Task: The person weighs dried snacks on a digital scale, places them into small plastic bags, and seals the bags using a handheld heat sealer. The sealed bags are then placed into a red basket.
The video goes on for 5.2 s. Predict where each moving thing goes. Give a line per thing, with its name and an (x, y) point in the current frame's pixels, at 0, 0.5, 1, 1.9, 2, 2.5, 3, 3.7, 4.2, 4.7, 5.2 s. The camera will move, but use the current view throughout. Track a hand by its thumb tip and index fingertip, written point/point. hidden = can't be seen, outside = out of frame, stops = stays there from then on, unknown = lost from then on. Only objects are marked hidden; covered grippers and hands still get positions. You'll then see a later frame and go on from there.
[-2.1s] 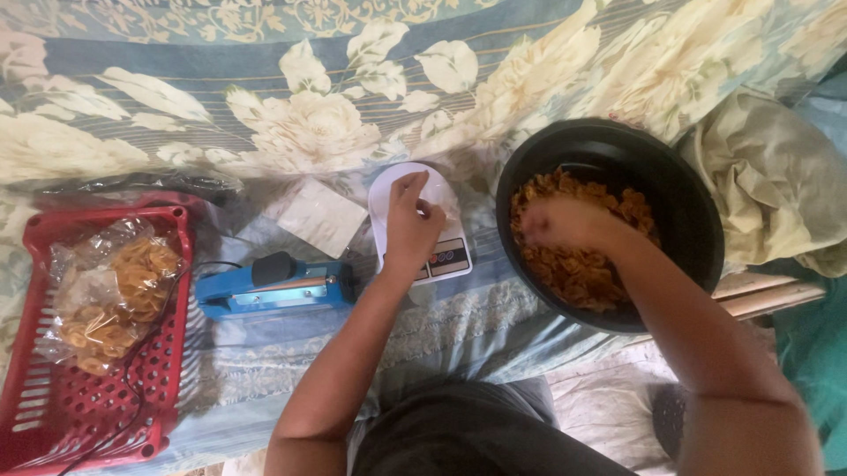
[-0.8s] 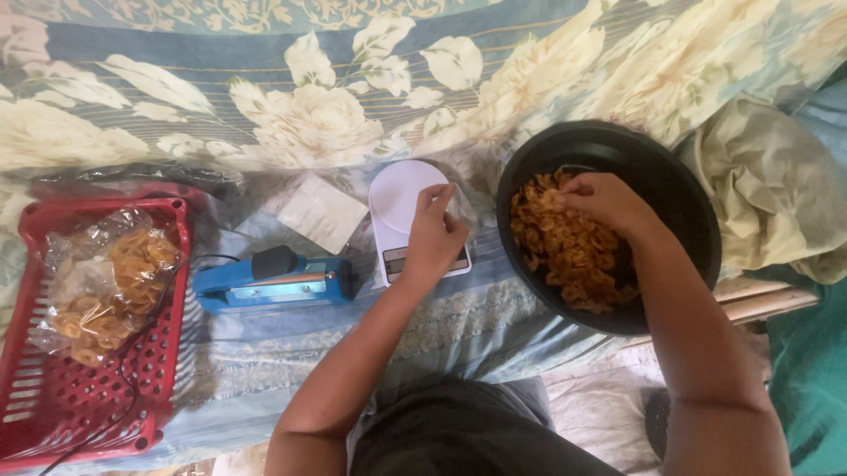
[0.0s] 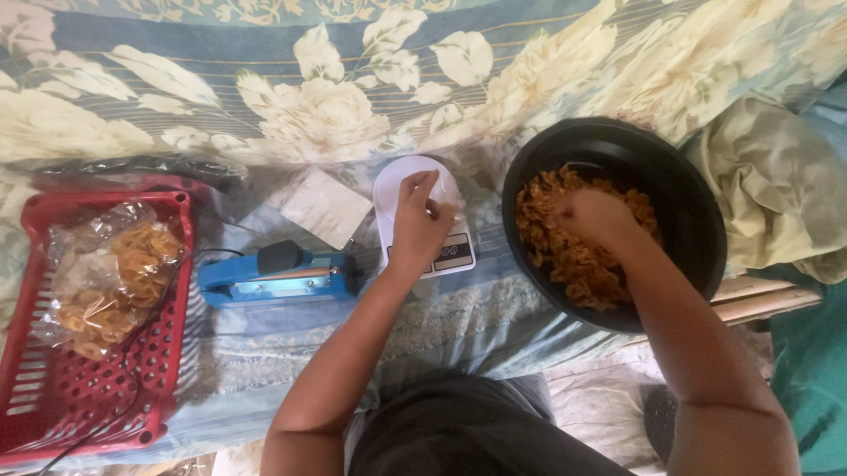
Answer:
small clear plastic bag: (445, 204) (465, 214) (469, 213) (457, 213) (456, 203) (452, 207) (445, 203) (459, 207) stops
left hand: (446, 208)/(437, 172) (464, 227)/(463, 190) (463, 222)/(462, 185) (456, 219)/(452, 184) (455, 218)/(450, 183) (453, 220)/(450, 182) (444, 210)/(439, 175) (457, 218)/(451, 181) stops
right hand: (557, 218)/(558, 215) (546, 206)/(552, 204) (494, 205)/(503, 203) (584, 191)/(591, 199) (579, 183)/(587, 194) (456, 211)/(464, 205) (574, 237)/(574, 237) (545, 195)/(544, 190) (516, 182)/(516, 173) (544, 222)/(546, 220) (490, 192)/(490, 186)

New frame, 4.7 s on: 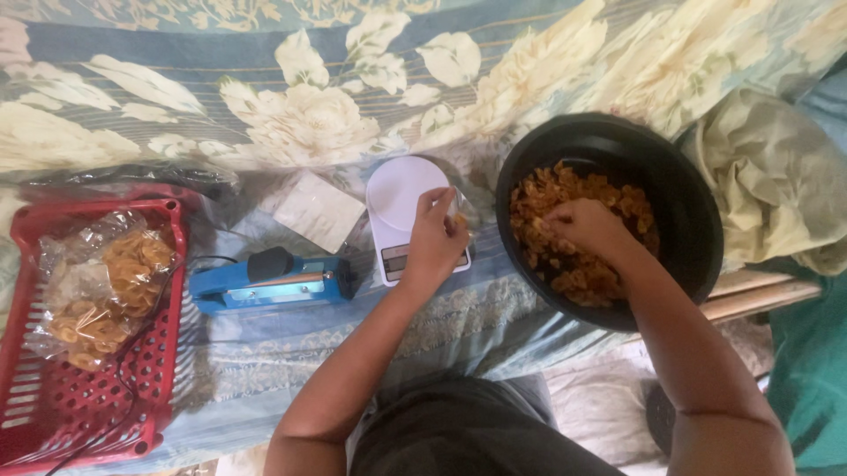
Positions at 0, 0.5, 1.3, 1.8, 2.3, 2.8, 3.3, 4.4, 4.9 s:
small clear plastic bag: (459, 214) (456, 212) (468, 224) (443, 211) (449, 212) (456, 212) (458, 215) (438, 215) (436, 187)
left hand: (459, 226)/(454, 188) (456, 225)/(451, 186) (466, 235)/(463, 196) (444, 219)/(435, 183) (450, 223)/(442, 185) (456, 223)/(449, 184) (459, 224)/(453, 187) (432, 210)/(431, 179) (414, 201)/(423, 173)
right hand: (540, 225)/(542, 223) (486, 197)/(486, 190) (485, 210)/(492, 202) (530, 183)/(529, 176) (564, 202)/(561, 201) (581, 199)/(585, 196) (578, 201)/(580, 200) (450, 228)/(447, 219) (454, 210)/(460, 196)

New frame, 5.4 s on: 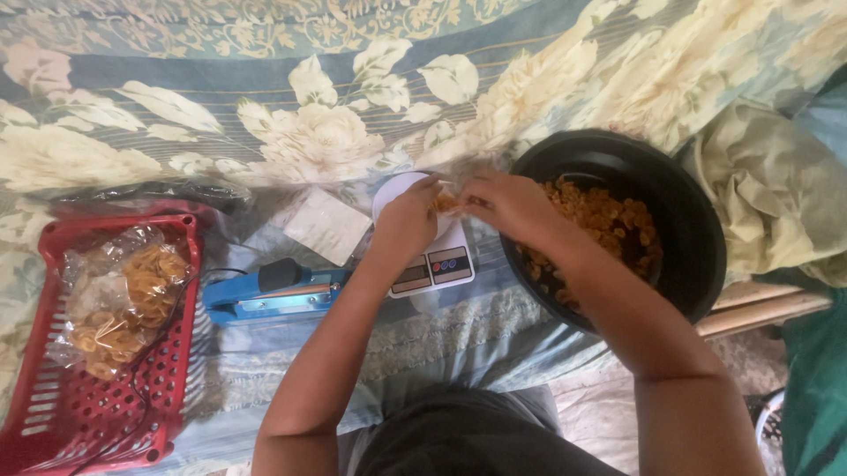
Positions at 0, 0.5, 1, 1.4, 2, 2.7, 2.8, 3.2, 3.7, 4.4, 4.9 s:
round golden snack chip: hidden hidden hidden hidden hidden (525, 185) (496, 181) hidden hidden hidden hidden
left hand: (424, 212)/(438, 190) (423, 200)/(432, 178) (422, 206)/(434, 181) (431, 205)/(440, 181) (448, 220)/(458, 191) (441, 218)/(448, 187) (446, 218)/(451, 188) (432, 213)/(432, 183) (437, 214)/(438, 185) (431, 217)/(430, 187) (424, 217)/(425, 188)
right hand: (465, 208)/(467, 199) (594, 223)/(612, 210) (587, 217)/(567, 193) (564, 218)/(566, 210) (466, 206)/(465, 190) (529, 178)/(534, 175) (503, 178)/(506, 174) (496, 186)/(495, 182) (526, 231)/(521, 220) (527, 185)/(532, 184) (582, 228)/(598, 220)

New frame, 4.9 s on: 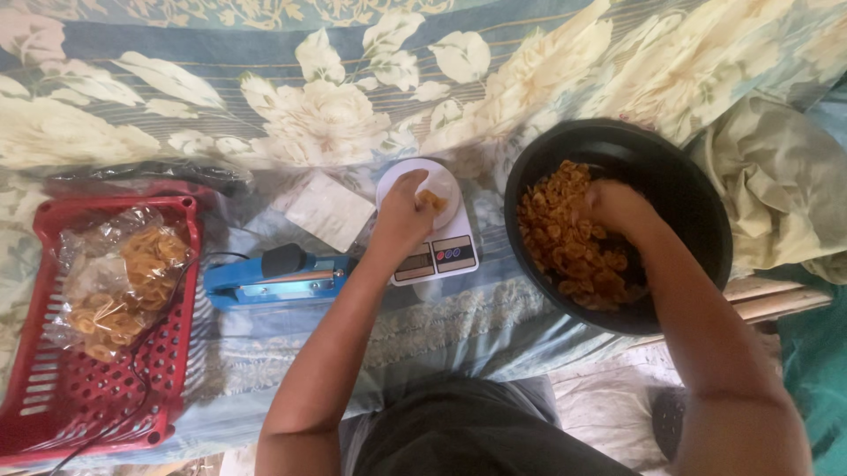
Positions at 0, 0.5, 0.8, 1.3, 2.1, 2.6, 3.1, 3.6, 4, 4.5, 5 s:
small clear plastic bag: (433, 197) (448, 213) (456, 212) (439, 203) (437, 202) (446, 210) (452, 213) (451, 208) (457, 212) (451, 206) (448, 210)
left hand: (424, 207)/(426, 177) (439, 215)/(442, 185) (448, 215)/(452, 185) (428, 206)/(430, 175) (427, 211)/(431, 178) (439, 214)/(439, 183) (449, 214)/(448, 180) (442, 217)/(444, 187) (453, 220)/(454, 190) (441, 212)/(445, 180) (440, 213)/(443, 181)
right hand: (581, 221)/(598, 214) (562, 219)/(564, 217) (463, 202)/(469, 188) (545, 232)/(555, 195) (579, 199)/(576, 188) (571, 201)/(568, 199) (524, 171)/(520, 162) (546, 196)/(552, 192) (496, 185)/(494, 176) (573, 225)/(570, 220) (561, 224)/(550, 216)

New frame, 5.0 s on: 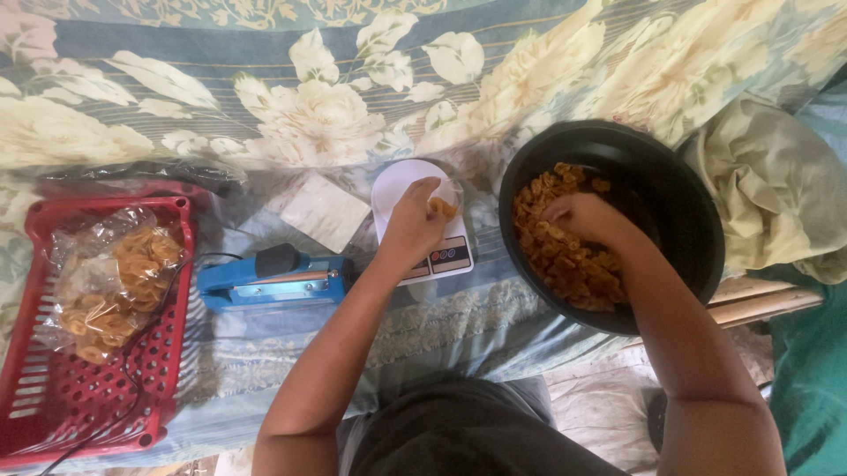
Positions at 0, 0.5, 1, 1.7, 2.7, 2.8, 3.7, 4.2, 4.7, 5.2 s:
left hand: (436, 210)/(439, 177) (452, 219)/(455, 187) (435, 208)/(438, 178) (427, 210)/(428, 178) (445, 219)/(448, 188) (452, 220)/(454, 188) (426, 208)/(430, 177) (440, 207)/(443, 176) (434, 205)/(439, 172) (429, 206)/(432, 174)
right hand: (558, 221)/(547, 213) (476, 193)/(469, 179) (543, 224)/(546, 191) (555, 210)/(547, 200) (513, 201)/(510, 193) (481, 206)/(477, 195) (613, 172)/(608, 165) (572, 170)/(581, 169) (541, 156)/(537, 150) (572, 183)/(572, 173)

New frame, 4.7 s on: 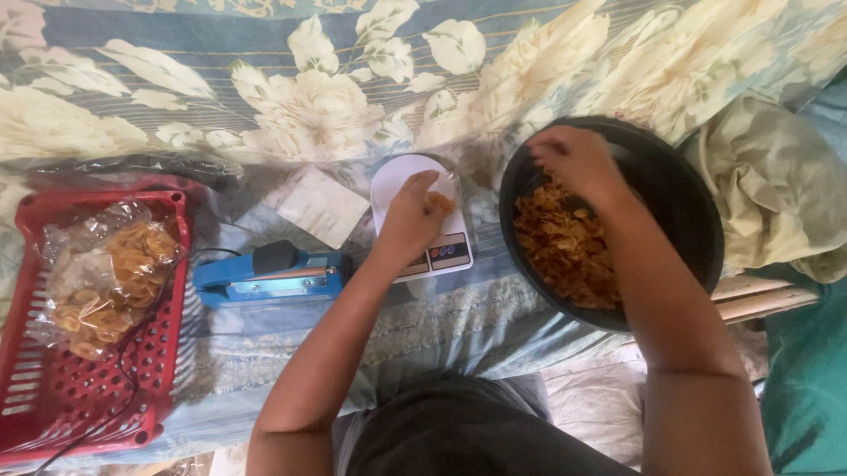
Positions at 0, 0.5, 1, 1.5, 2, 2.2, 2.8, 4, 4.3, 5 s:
left hand: (433, 203)/(437, 169) (427, 204)/(430, 172) (446, 204)/(446, 173) (433, 205)/(436, 172) (431, 204)/(435, 170) (432, 207)/(435, 175) (448, 207)/(446, 184) (420, 188)/(429, 176) (419, 184)/(428, 168) (419, 191)/(430, 174)
right hand: (540, 153)/(536, 147) (571, 181)/(570, 170) (470, 188)/(461, 177) (572, 214)/(568, 204) (583, 208)/(586, 202) (578, 219)/(579, 208) (462, 202)/(453, 188) (460, 190)/(455, 189) (532, 222)/(530, 212) (567, 205)/(558, 199)

